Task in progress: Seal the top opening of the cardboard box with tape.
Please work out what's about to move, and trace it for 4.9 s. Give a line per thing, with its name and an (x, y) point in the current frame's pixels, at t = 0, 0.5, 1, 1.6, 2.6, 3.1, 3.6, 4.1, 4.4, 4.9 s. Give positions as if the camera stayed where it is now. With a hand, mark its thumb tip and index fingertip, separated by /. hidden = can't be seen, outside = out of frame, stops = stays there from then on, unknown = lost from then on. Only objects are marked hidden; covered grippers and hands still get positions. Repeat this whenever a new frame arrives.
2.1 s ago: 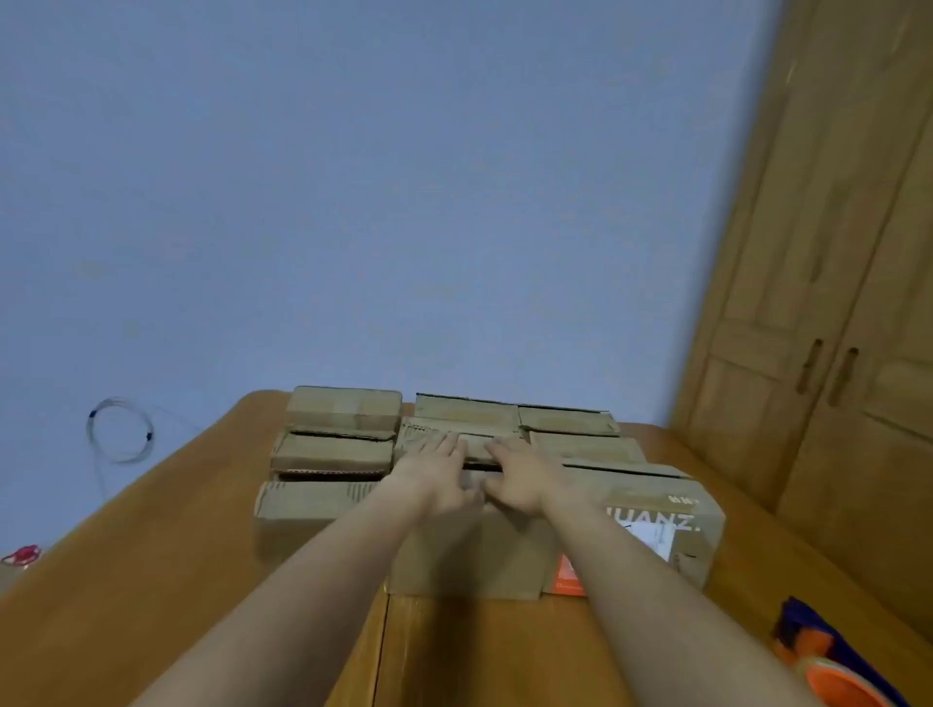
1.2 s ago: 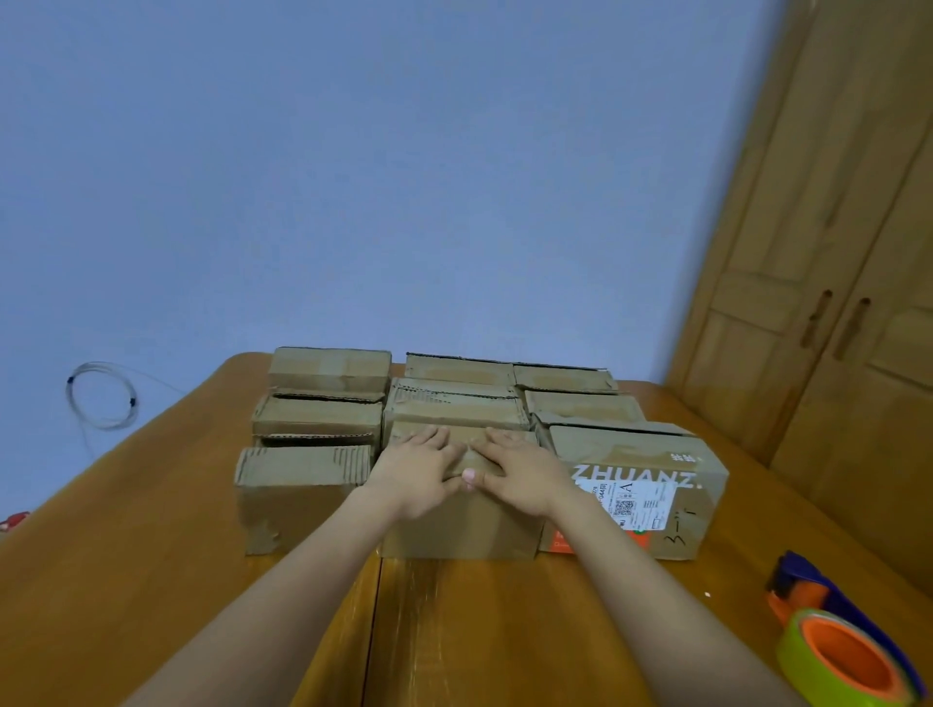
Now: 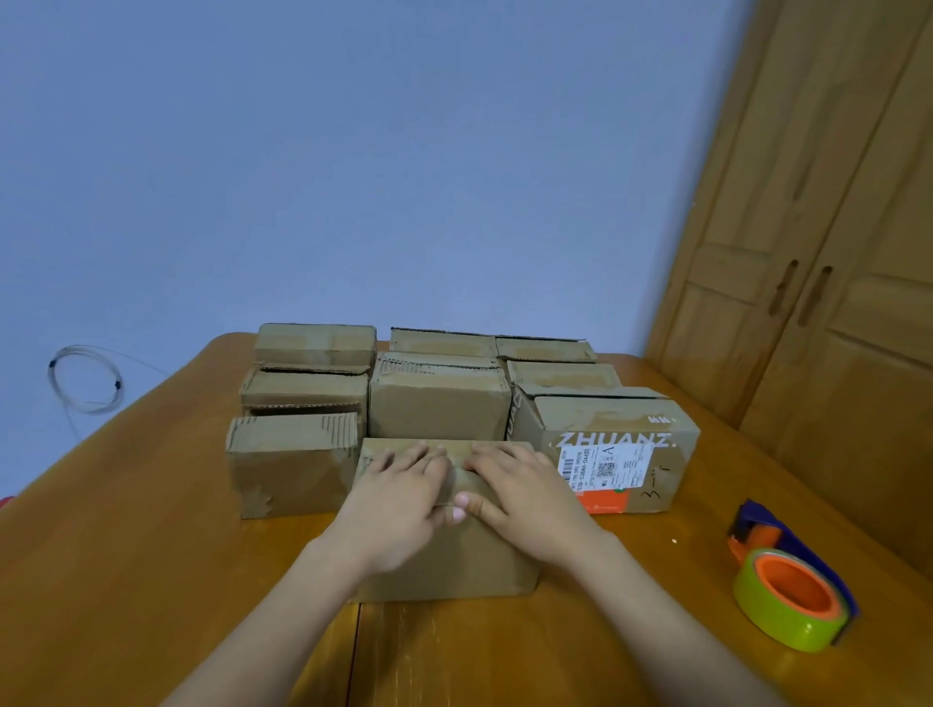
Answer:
plain brown cardboard box: (446, 536) (456, 574) (474, 566) (475, 568) (465, 563) stops
blue and orange tape dispenser with tape roll: (787, 577) (787, 577) (787, 577) (751, 575) (569, 442) (566, 429) (550, 415) (563, 423) (562, 429) (604, 462)
left hand: (474, 503)/(452, 450) (481, 502)/(477, 476) (476, 503)/(484, 452) (479, 501)/(483, 449) (514, 383)/(523, 426) (496, 393)/(504, 430) (446, 378)/(445, 420) (495, 392)/(504, 439) (471, 398)/(477, 442) (431, 431)/(421, 469)
right hand: (459, 493)/(459, 457) (486, 511)/(482, 498) (663, 499)/(659, 454) (764, 576)/(776, 573) (609, 457)/(563, 379) (608, 434)/(562, 363) (600, 405)/(552, 351) (605, 422)/(558, 361) (592, 406)/(532, 360) (622, 464)/(570, 402)

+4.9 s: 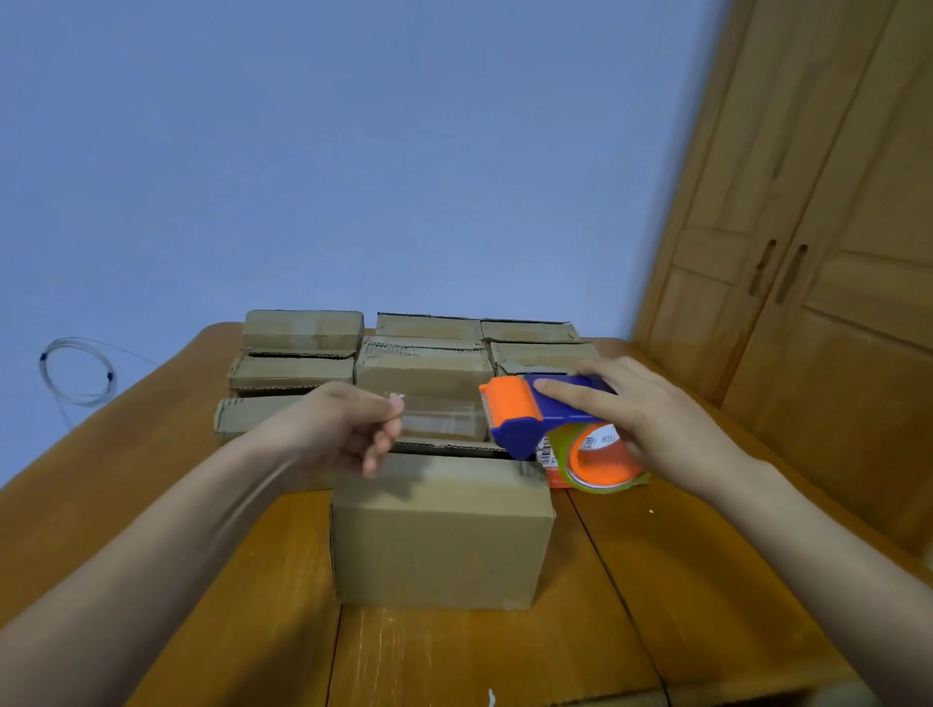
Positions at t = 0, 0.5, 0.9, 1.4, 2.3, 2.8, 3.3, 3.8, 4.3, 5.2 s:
plain brown cardboard box: (440, 528) (440, 528) (440, 528) (440, 528) (440, 528) (441, 525) (447, 524) (372, 549) stops
blue and orange tape dispenser with tape roll: (571, 430) (650, 451) (645, 441) (639, 458) (618, 493) (611, 502) (600, 517) (542, 556) (591, 595) (543, 585)
left hand: (407, 403)/(396, 438) (323, 425)/(309, 455) (324, 387)/(308, 416) (326, 413)/(315, 439) (339, 424)/(311, 466) (339, 460)/(333, 513) (342, 494)/(355, 513) (442, 447)/(434, 413) (463, 480)/(452, 437) (469, 482)/(458, 438)
right hand: (593, 434)/(539, 374) (673, 466)/(619, 398) (670, 462)/(621, 390) (663, 477)/(617, 412) (647, 537)/(599, 441) (651, 530)/(595, 444) (655, 540)/(597, 465) (577, 571)/(542, 490) (629, 606)/(574, 526) (549, 556)/(484, 528)

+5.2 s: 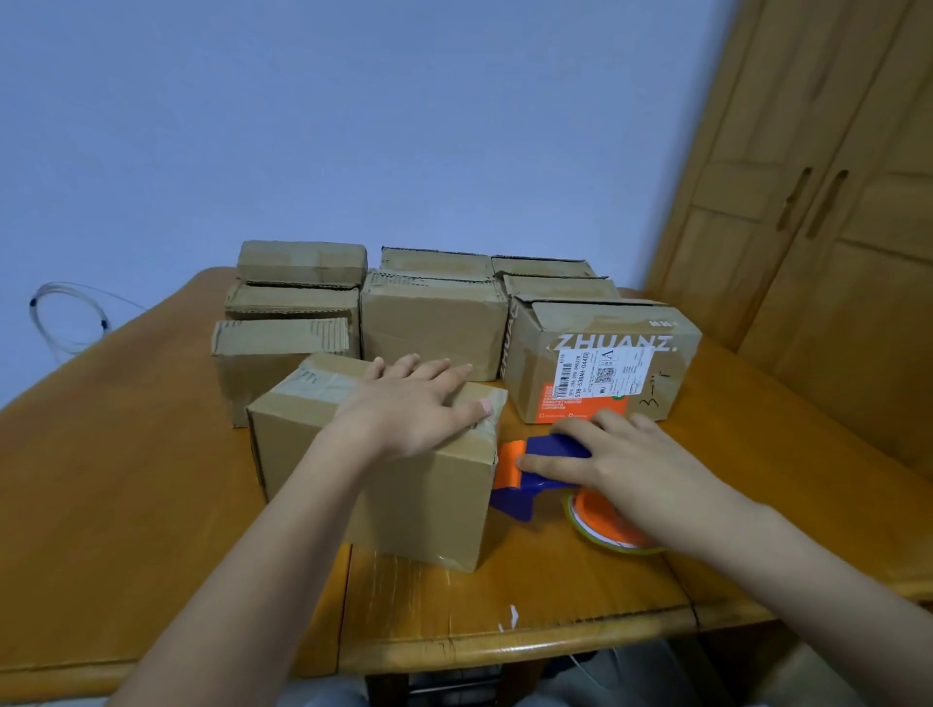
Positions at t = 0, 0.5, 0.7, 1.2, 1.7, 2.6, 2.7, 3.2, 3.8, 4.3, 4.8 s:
plain brown cardboard box: (379, 464) (379, 462) (378, 462) (377, 463) (377, 463) (387, 471) (386, 469) (362, 472) (421, 503) (427, 486) (427, 486)
blue and orange tape dispenser with tape roll: (576, 491) (570, 468) (563, 465) (572, 468) (666, 466) (627, 425) (620, 417) (622, 362) (625, 368) (623, 329) (614, 353)
left hand: (489, 398)/(474, 358) (489, 399)/(474, 358) (490, 399)/(474, 357) (488, 399)/(472, 358) (487, 399)/(480, 351) (516, 463)/(479, 484) (523, 461)/(478, 480) (456, 349)/(463, 349) (493, 426)/(481, 375) (541, 250)/(546, 311) (537, 290)/(539, 329)
right hand: (574, 474)/(505, 446) (534, 430)/(483, 424) (542, 441)/(489, 428) (539, 466)/(497, 448) (686, 434)/(614, 378) (663, 420)/(608, 351) (650, 411)/(604, 344) (644, 358)/(611, 281) (666, 366)/(602, 276) (658, 329)/(612, 237) (636, 350)/(608, 261)

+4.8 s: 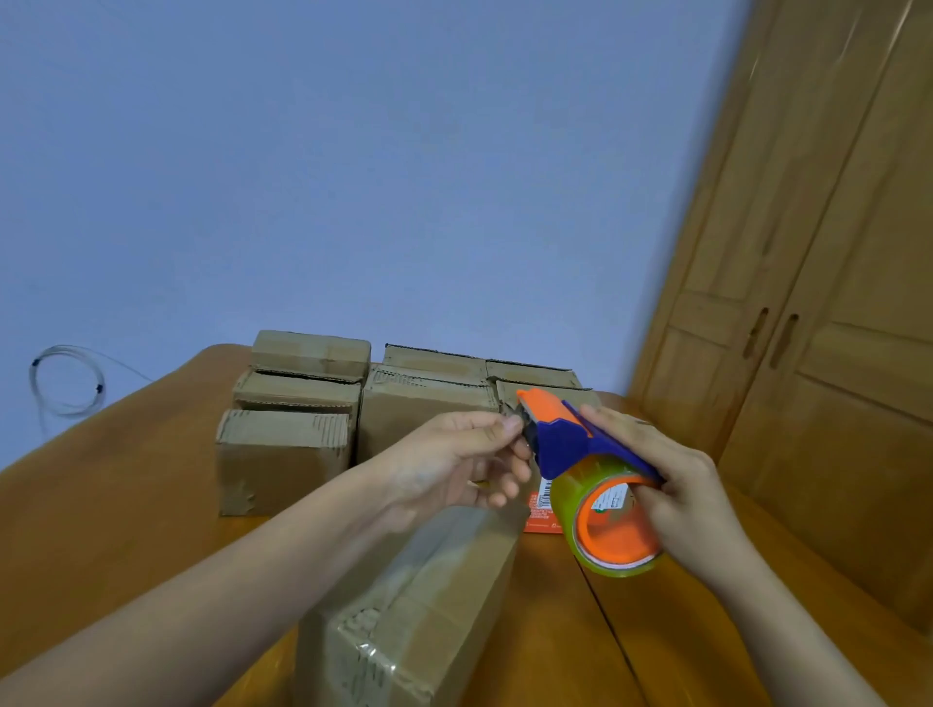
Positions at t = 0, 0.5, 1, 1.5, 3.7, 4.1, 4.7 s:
blue and orange tape dispenser with tape roll: (592, 483) (595, 498) (600, 479) (598, 481) (597, 590) (601, 592) (592, 595)
left hand: (527, 425)/(527, 458) (506, 401)/(521, 502) (522, 434)/(513, 471) (489, 419)/(477, 437) (439, 465)/(435, 493) (446, 454)/(402, 476) (420, 453)/(404, 482)
right hand: (613, 477)/(586, 405) (638, 508)/(585, 425) (618, 476)/(601, 396) (609, 489)/(573, 418) (631, 672)/(565, 512) (646, 693)/(574, 521) (625, 676)/(567, 541)

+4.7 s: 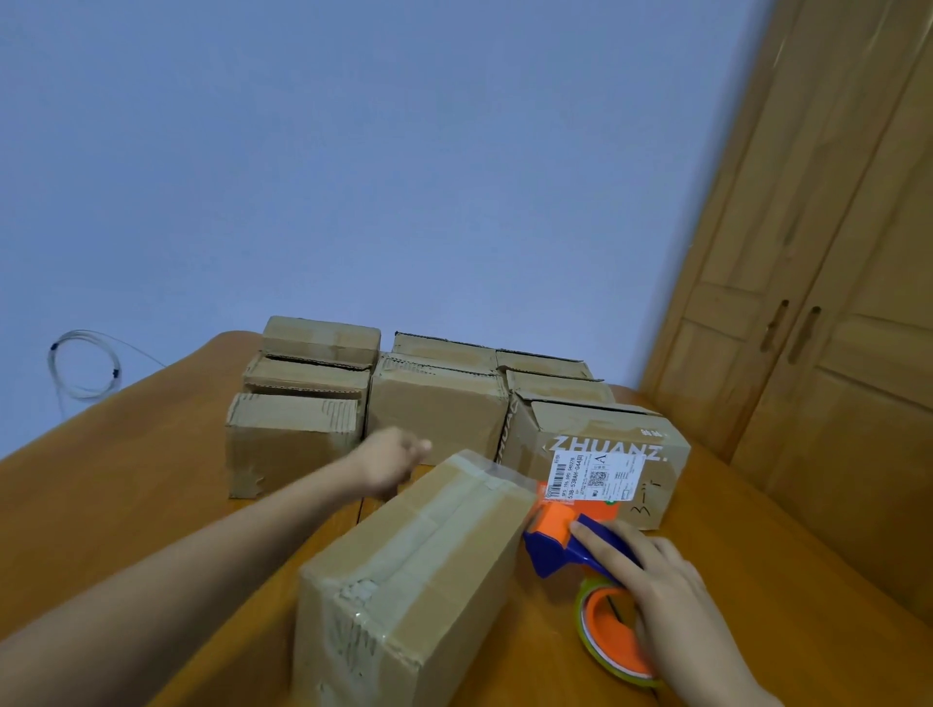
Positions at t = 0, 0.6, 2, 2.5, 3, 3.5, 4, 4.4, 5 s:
plain brown cardboard box: (411, 580) (362, 600) (338, 577) (347, 567) (349, 564) (355, 564) (347, 552) (340, 549) (330, 548)
blue and orange tape dispenser with tape roll: (601, 586) (546, 618) (560, 575) (576, 570) (568, 522) (580, 587) (610, 595) (606, 575) (610, 577)
left hand: (429, 440)/(412, 468) (480, 561)/(482, 454) (455, 542)/(499, 493) (449, 545)/(494, 495) (452, 545)/(488, 504) (450, 540)/(493, 504) (429, 547)/(471, 532) (432, 542)/(439, 548) (463, 564)/(472, 458)
right hand: (634, 668)/(576, 531) outside/(540, 565) (555, 527)/(497, 488) (565, 495)/(490, 507) (541, 468)/(498, 494) (600, 537)/(511, 563) (632, 589)/(596, 561) (622, 568)/(607, 533) (498, 570)/(471, 492)

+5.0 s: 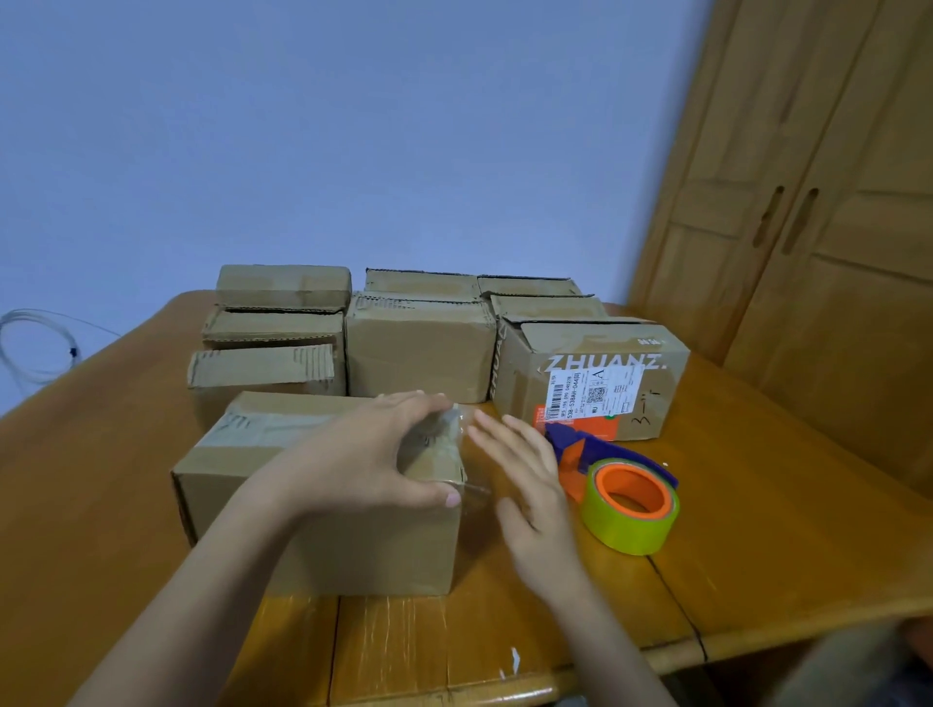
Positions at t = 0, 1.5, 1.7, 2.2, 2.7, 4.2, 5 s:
plain brown cardboard box: (324, 499) (327, 497) (327, 495) (330, 496) (329, 500) (341, 500) (382, 517)
left hand: (466, 497)/(464, 388) (468, 453)/(461, 390) (480, 447)/(460, 390) (465, 451)/(465, 393) (467, 451)/(464, 392) (467, 451)/(461, 396) (439, 453)/(416, 387)
right hand: (504, 498)/(467, 423) (455, 427)/(454, 409) (461, 422)/(455, 414) (471, 441)/(456, 415) (507, 473)/(492, 443) (465, 441)/(456, 376) (430, 442)/(401, 405)

